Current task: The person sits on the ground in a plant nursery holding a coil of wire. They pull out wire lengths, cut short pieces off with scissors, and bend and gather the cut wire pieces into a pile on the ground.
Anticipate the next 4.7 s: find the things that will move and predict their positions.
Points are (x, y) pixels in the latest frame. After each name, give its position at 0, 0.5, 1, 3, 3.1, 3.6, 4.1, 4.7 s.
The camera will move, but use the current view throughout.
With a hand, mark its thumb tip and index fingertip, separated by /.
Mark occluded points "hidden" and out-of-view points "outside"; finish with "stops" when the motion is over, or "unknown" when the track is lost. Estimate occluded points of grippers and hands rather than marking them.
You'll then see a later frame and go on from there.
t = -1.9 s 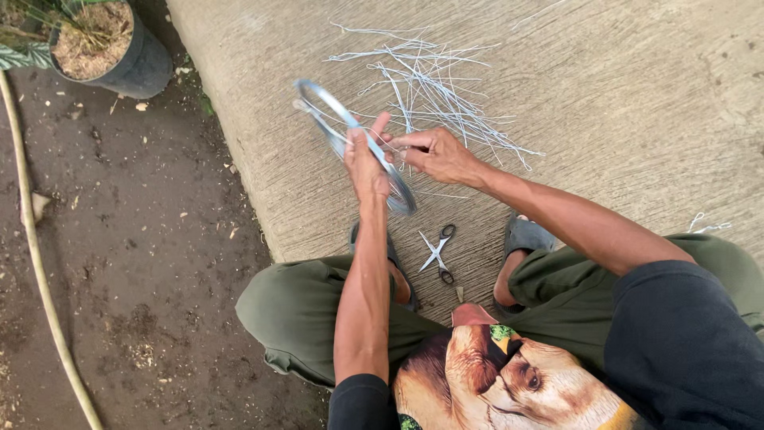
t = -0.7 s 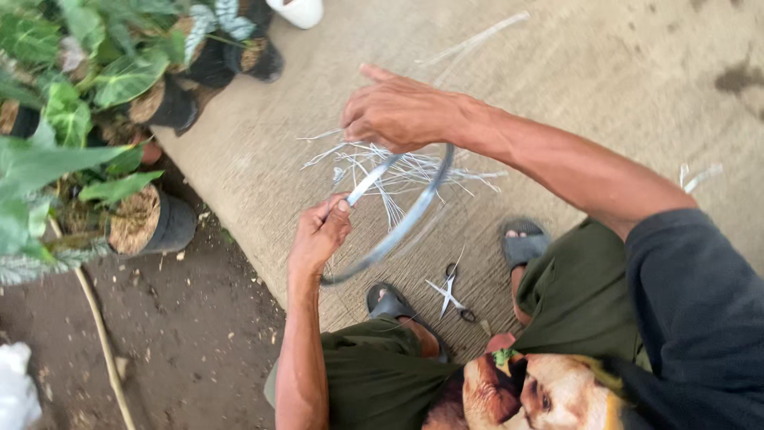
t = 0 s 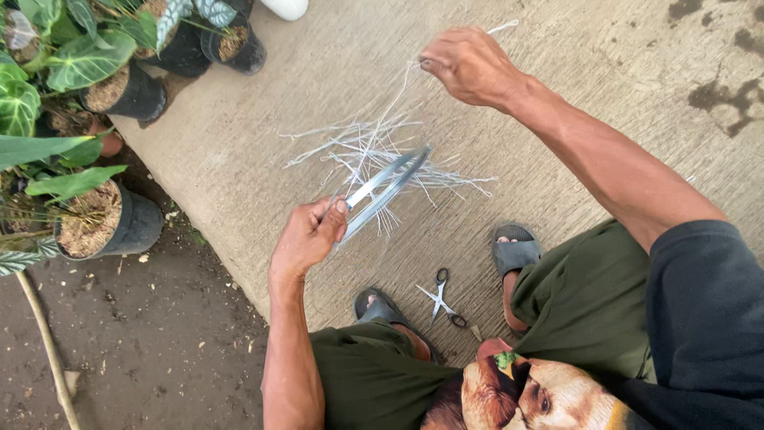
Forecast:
coil of silver wire: (376, 201) (391, 234) (368, 225) (336, 237) (321, 239) (286, 177) (302, 152) (346, 145)
left hand: (343, 204)/(341, 227) (348, 216)/(356, 227) (343, 217)/(340, 237) (300, 209)/(310, 217) (286, 207)/(297, 219) (205, 202)/(231, 213) (220, 197)/(248, 204) (263, 208)/(289, 215)
right hand: (420, 69)/(420, 69) (378, 159)/(381, 160) (460, 57)/(453, 42) unknown

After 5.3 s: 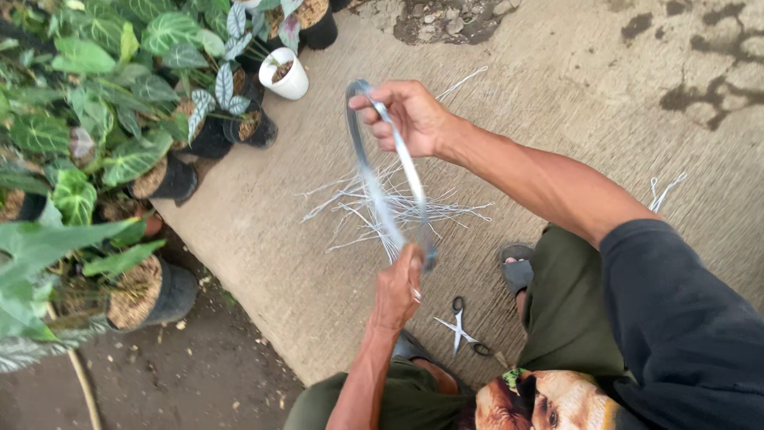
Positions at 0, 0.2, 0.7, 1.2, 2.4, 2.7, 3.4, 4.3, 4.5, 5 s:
coil of silver wire: (392, 174) (405, 153) (362, 192) (360, 206) (366, 232) (387, 224) (358, 221) (371, 222) (389, 233) (351, 203)
left hand: (411, 261)/(413, 250) (369, 235)/(373, 220) (331, 164)/(348, 147) (324, 178)/(331, 166) (348, 209)/(358, 204) (355, 207)/(365, 199) (340, 207)/(349, 198) (358, 215)/(368, 204) (366, 221)/(375, 212) (323, 196)/(333, 187)
right hand: (373, 89)/(354, 105) (398, 142)/(372, 145) (392, 169)/(368, 175) (366, 203)/(364, 198) (366, 200)/(344, 194) (370, 193)/(358, 189) (364, 217)/(367, 221) (380, 179)/(379, 186) (424, 96)/(424, 96) (477, 247)/(482, 243)

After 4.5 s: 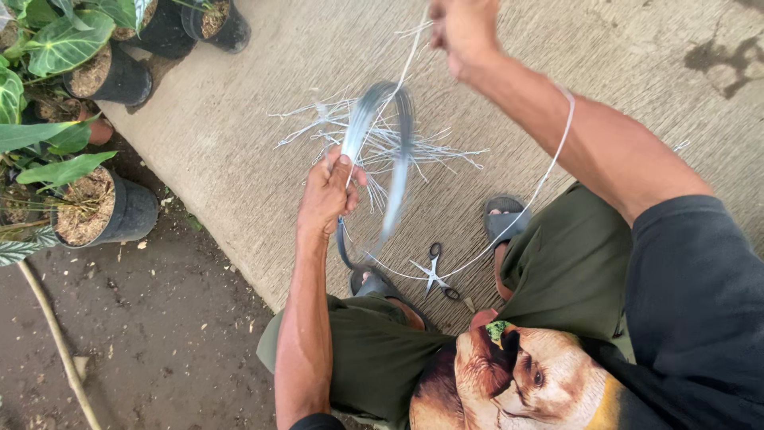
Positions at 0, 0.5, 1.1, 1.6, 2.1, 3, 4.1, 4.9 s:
coil of silver wire: (372, 174) (328, 132) (343, 153) (338, 150) (335, 170) (327, 172) (323, 179) (345, 168)
left hand: (347, 157)/(359, 148) (297, 121)/(311, 111) (310, 135)/(325, 134) (326, 133)/(340, 134) (313, 148)/(329, 146) (310, 145)/(322, 151) (305, 168)/(311, 181) (339, 166)/(342, 166)
right hand: (434, 4)/(434, 4) (464, 198)/(470, 194) (344, 124)/(342, 113) (357, 124)/(361, 122) (483, 2)/outside unknown

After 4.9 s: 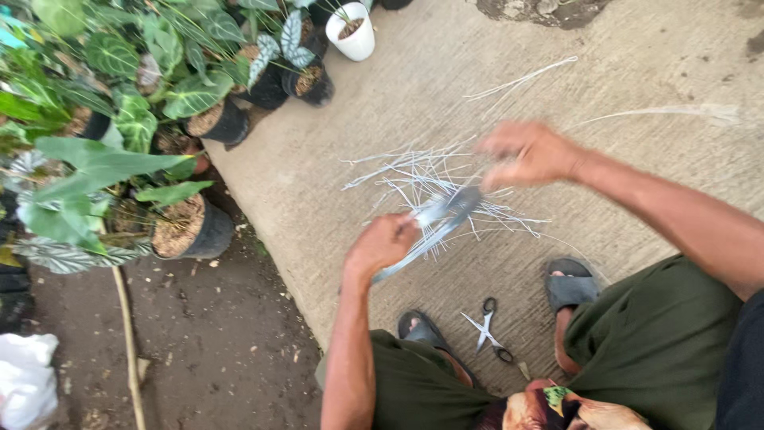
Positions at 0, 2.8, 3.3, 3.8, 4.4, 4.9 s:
coil of silver wire: (424, 233) (647, 110) stops
bunch of long thin wire strands: hidden (303, 197) (387, 124) (428, 74) (363, 172) (304, 185)
left hand: (415, 227)/(416, 227) (252, 171)/(294, 160) (376, 136)/(385, 142) (394, 148)/(388, 134) (271, 172)/(275, 162) (259, 170)/(269, 156)
right hand: (491, 182)/(481, 154) (400, 93)/(407, 110) (359, 96)/(363, 108) (415, 51)/(422, 70) (414, 158)/(430, 166) (414, 135)/(428, 144)

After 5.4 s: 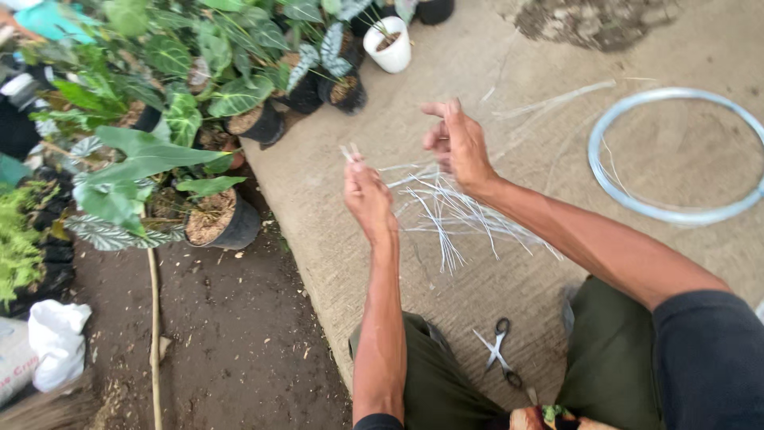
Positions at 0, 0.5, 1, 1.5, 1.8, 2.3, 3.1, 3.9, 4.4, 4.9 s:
bunch of long thin wire strands: (380, 185) (420, 186) (415, 185) (416, 178) (408, 187) (411, 178) (402, 190) (391, 215) (385, 219) (391, 218)
left hand: (361, 163)/(366, 154) (409, 169)/(419, 179) (400, 182)/(406, 196) (404, 172)/(410, 171) (395, 172)/(403, 170) (368, 160)/(378, 155) (363, 164)/(375, 157) (324, 183)/(331, 175) (305, 195)/(307, 188) (307, 188)/(313, 178)
right hand: (438, 117)/(418, 120) (420, 156)/(418, 159) (415, 171)/(411, 172) (419, 162)/(414, 159) (454, 106)/(426, 129) (424, 187)/(419, 182) (416, 206)/(412, 194) (425, 221)/(423, 225) (419, 240)/(410, 217) (422, 235)/(416, 225)

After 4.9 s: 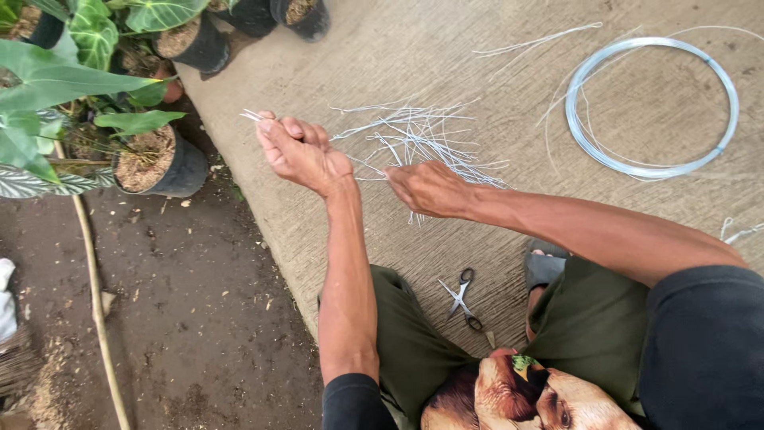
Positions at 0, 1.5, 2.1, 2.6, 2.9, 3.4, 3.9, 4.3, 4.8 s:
bunch of long thin wire strands: (364, 164) (424, 165) (423, 147) (426, 148) (438, 160) (438, 132) (440, 125) (427, 117) (432, 116)
left hand: (262, 123)/(269, 111) (388, 178)/(389, 167) (389, 165)/(386, 155) (399, 171)/(392, 154) (436, 168)/(432, 144) (426, 147)/(426, 133) (434, 145)/(432, 128) (427, 133)/(422, 116) (438, 131)/(446, 121)
right hand: (397, 185)/(391, 173) (470, 141)/(470, 148) (470, 140)/(477, 140) (470, 135)/(475, 136) (450, 157)/(461, 160) (455, 126)/(464, 123) (448, 115)/(455, 119) (443, 100)/(436, 104) (445, 116)/(438, 108)

